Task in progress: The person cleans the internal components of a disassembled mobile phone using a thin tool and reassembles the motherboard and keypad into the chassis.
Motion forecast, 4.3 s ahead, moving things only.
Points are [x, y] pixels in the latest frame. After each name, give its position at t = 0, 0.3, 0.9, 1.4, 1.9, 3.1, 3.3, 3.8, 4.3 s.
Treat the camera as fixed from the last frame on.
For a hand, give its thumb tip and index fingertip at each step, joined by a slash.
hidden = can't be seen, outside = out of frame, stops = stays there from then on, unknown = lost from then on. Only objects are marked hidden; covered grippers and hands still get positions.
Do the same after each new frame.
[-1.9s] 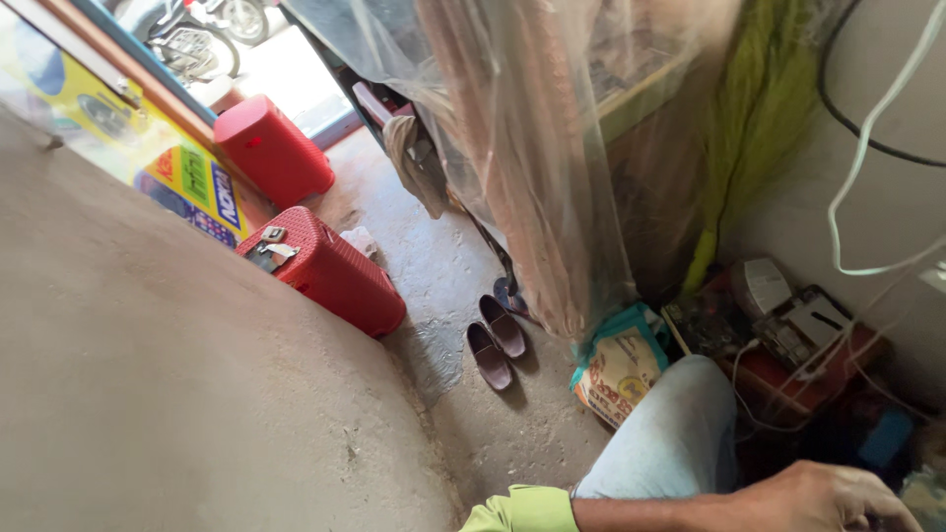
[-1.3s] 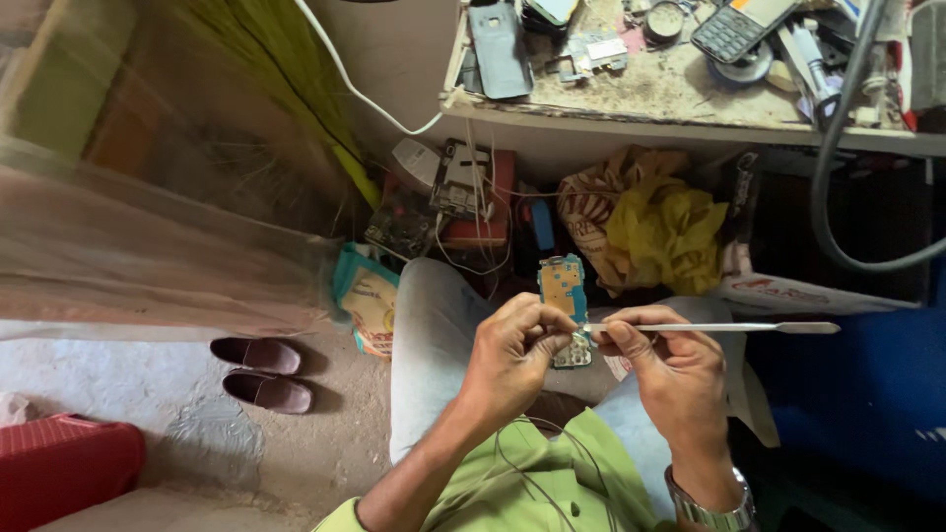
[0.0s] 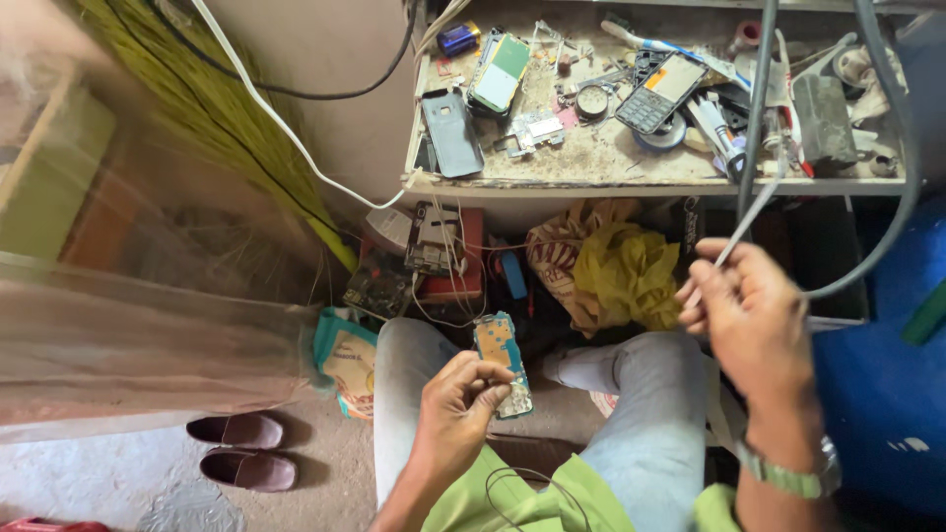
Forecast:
blue and gold phone motherboard: [503, 364] [500, 362] [504, 368] [505, 365] [401, 374] [585, 197] [592, 183] [592, 177] [587, 171]
thin metal tweezers: [735, 239] [763, 115] [764, 101] hidden hidden hidden hidden hidden hidden
left hand: [504, 387]/[506, 381] [502, 386]/[504, 381] [509, 386]/[508, 368] [508, 387]/[507, 367] [413, 402]/[410, 379] [573, 183]/[585, 165] [570, 156]/[580, 161] [563, 161]/[582, 148] [563, 172]/[571, 144]
right hand: [693, 265]/[693, 250] [729, 179]/[736, 164] [769, 131]/[773, 123] [773, 128]/[770, 125] [783, 254]/[783, 242] [676, 423]/[676, 408] [671, 420]/[671, 405] [664, 423]/[664, 410] [649, 427]/[646, 414]

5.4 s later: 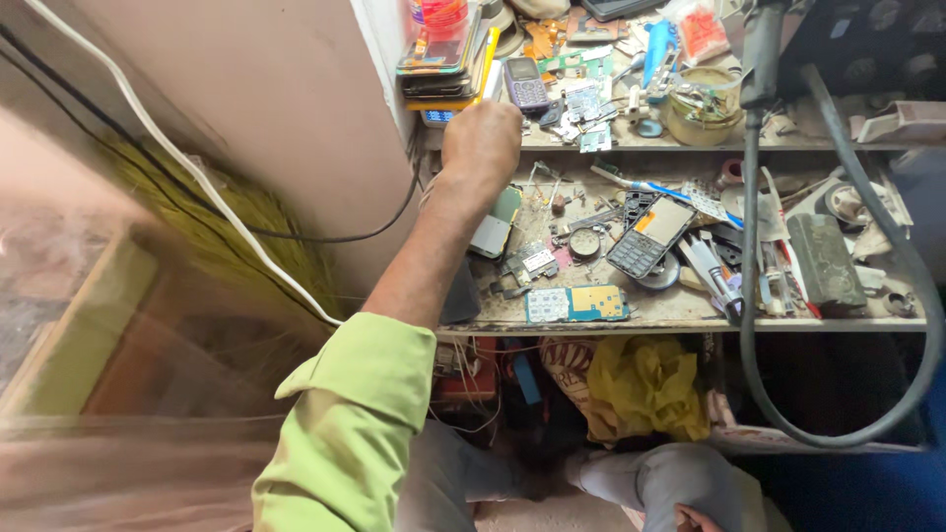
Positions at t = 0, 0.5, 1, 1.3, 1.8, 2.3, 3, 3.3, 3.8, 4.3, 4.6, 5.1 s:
white keypad dome sheet: [584, 102] [584, 102] [584, 102] [584, 102] [584, 102] [560, 102] [542, 93] [536, 82] [554, 417] [570, 487] [566, 494] [563, 503]
left hand: [503, 126]/[504, 132] [507, 114]/[507, 118] [527, 121]/[511, 115] [516, 111]/[517, 116] [549, 120]/[542, 124] [545, 92]/[537, 96] [533, 65]/[531, 75] [527, 63]/[525, 75] [540, 391]/[542, 392] [543, 471]/[554, 468] [549, 481]/[561, 482] [550, 486]/[566, 491]
right hand: [652, 462]/[653, 445] [651, 460]/[653, 438] [655, 455]/[653, 448] [660, 455]/[664, 448] [660, 458]/[660, 450] [663, 447]/[659, 443] [656, 451]/[658, 444] [652, 459]/[652, 447] [657, 495]/[659, 479] [584, 508]/[584, 469] [579, 511]/[585, 491] [570, 505]/[572, 488]

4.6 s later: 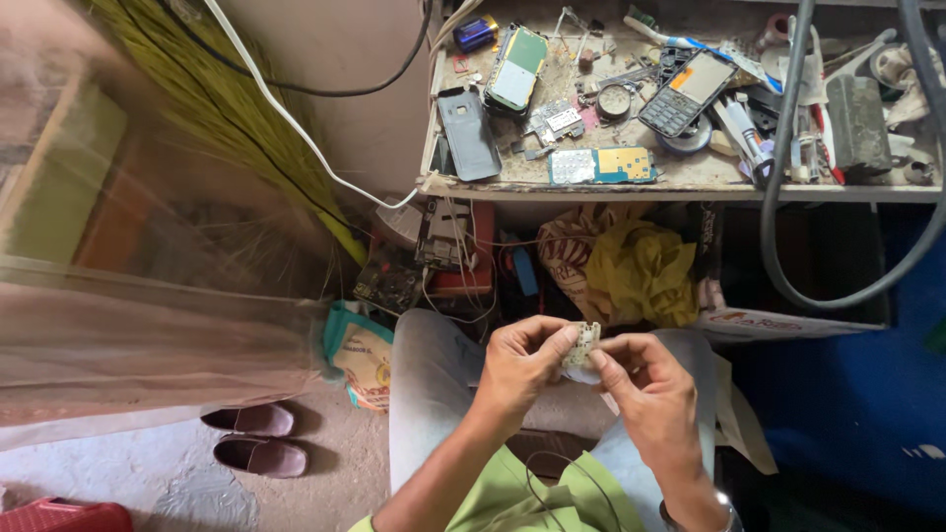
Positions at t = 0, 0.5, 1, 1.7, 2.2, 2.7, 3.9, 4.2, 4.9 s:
white keypad dome sheet: [582, 347] [583, 352] [579, 346] [577, 354] [578, 353] [569, 350] [582, 349] [546, 171] outside
left hand: [573, 330]/[581, 333] [573, 336]/[586, 342] [563, 336]/[577, 338] [567, 345]/[576, 351] [565, 346]/[571, 355] [553, 339]/[561, 351] [573, 339]/[572, 331] [579, 153]/[586, 130] outside
right hand: [599, 357]/[604, 341] [597, 345]/[601, 330] [601, 349]/[605, 353] [582, 358]/[587, 343] [613, 363]/[611, 371] [623, 385]/[632, 380] [620, 352]/[612, 351] [680, 374]/[670, 377] [704, 387]/[695, 389]

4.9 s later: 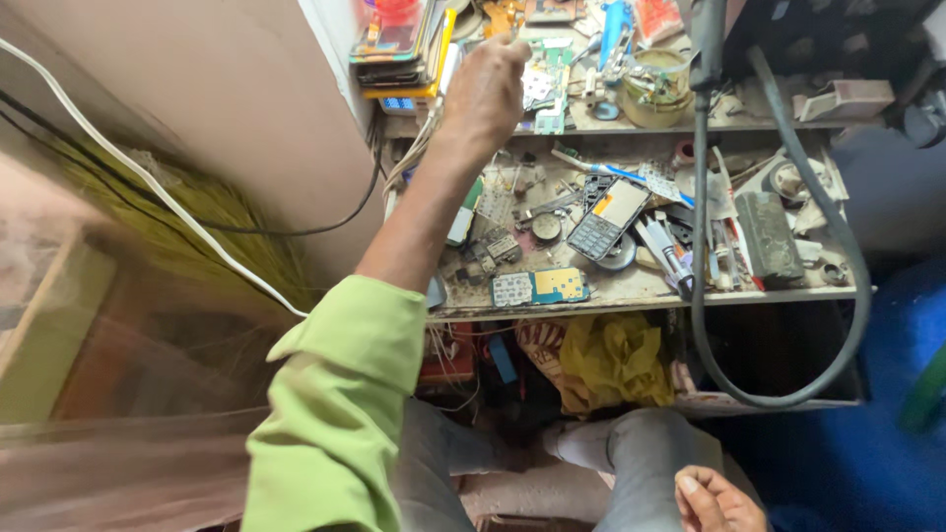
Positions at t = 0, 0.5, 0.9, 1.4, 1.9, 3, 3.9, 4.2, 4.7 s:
thin metal tweezers: hidden hidden hidden hidden hidden [743, 164] [643, 276] [625, 282] [621, 272]
left hand: [508, 67]/[520, 64] [534, 331]/[535, 314] [505, 300]/[504, 280] [510, 299]/[506, 283] [512, 301]/[505, 288] [518, 299]/[510, 287] [534, 294]/[510, 292] [526, 288]/[510, 290] [521, 299]/[502, 287]
right hand: [684, 482]/[677, 483] [611, 367]/[605, 369] [565, 270]/[573, 262] [546, 273]/[550, 268] [586, 254]/[590, 244] [769, 211]/[784, 205] [589, 280]/[603, 270] [573, 276]/[588, 269] [576, 267]/[589, 266]

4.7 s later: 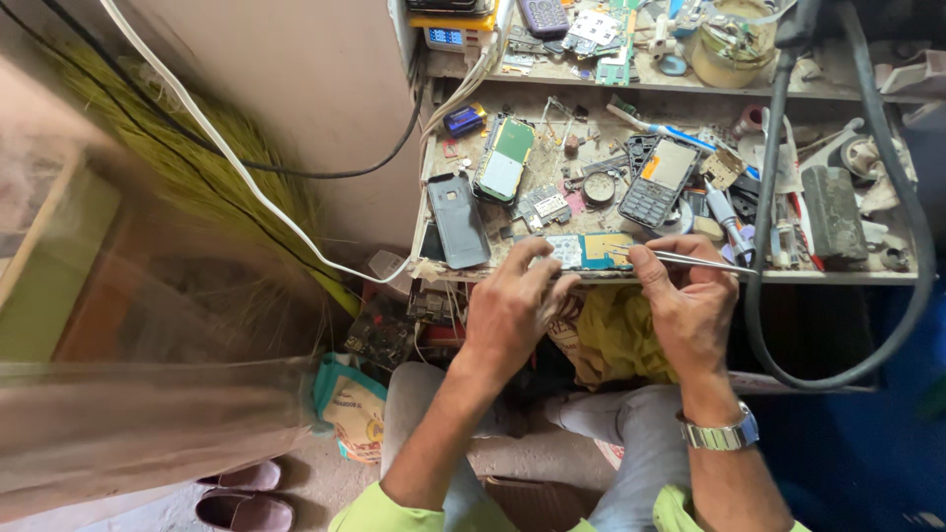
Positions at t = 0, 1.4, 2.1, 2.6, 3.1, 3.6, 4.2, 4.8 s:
thin metal tweezers: [684, 260] [666, 256] [668, 260] [664, 258] [668, 261] [663, 263] [657, 264] [655, 264]
left hand: [573, 278]/[555, 264] [574, 257]/[545, 270] [576, 264]/[547, 271] [580, 265]/[564, 266] [572, 258]/[557, 268] stops
right hand: [635, 250]/[648, 251] [618, 248]/[628, 245] [619, 251]/[631, 247] [618, 253]/[628, 248] [616, 257]/[625, 250] [613, 259]/[624, 251] [608, 262]/[617, 254] [606, 261]/[614, 254]

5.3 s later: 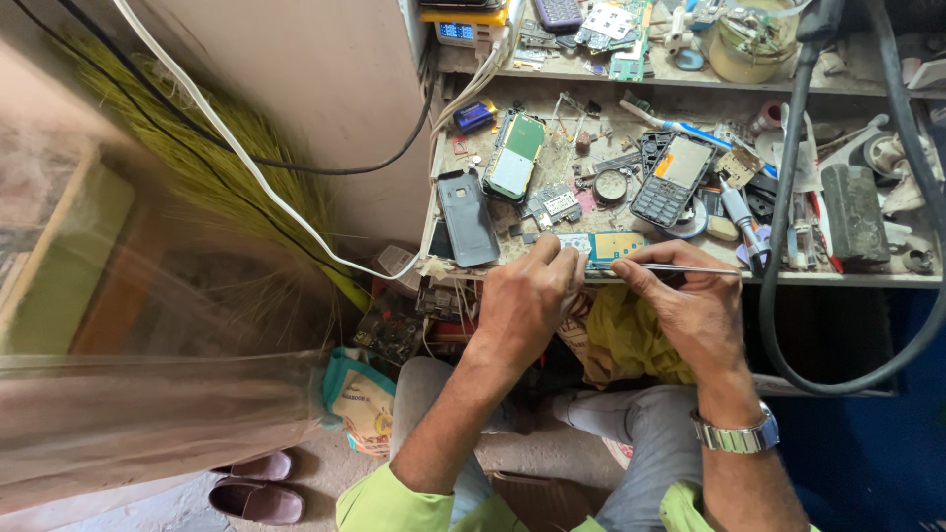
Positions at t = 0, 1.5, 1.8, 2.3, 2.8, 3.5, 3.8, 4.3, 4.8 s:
thin metal tweezers: [668, 267] [667, 266] [667, 266] [666, 266] [664, 265] [665, 266] [666, 267] [676, 265] [695, 263]
left hand: [585, 260]/[567, 268] [587, 261]/[569, 264] [585, 264]/[567, 264] [587, 270]/[565, 267] [579, 268]/[569, 268] [579, 267]/[568, 266] [580, 268]/[570, 266] [582, 275]/[574, 269] [566, 285]/[582, 263]
right hand: [620, 267]/[630, 258] [618, 264]/[628, 256] [616, 266]/[626, 257] [618, 265]/[627, 256] [617, 266]/[626, 256] [618, 265]/[626, 258] [617, 266]/[627, 257] [627, 264]/[635, 257] [647, 264]/[652, 258]

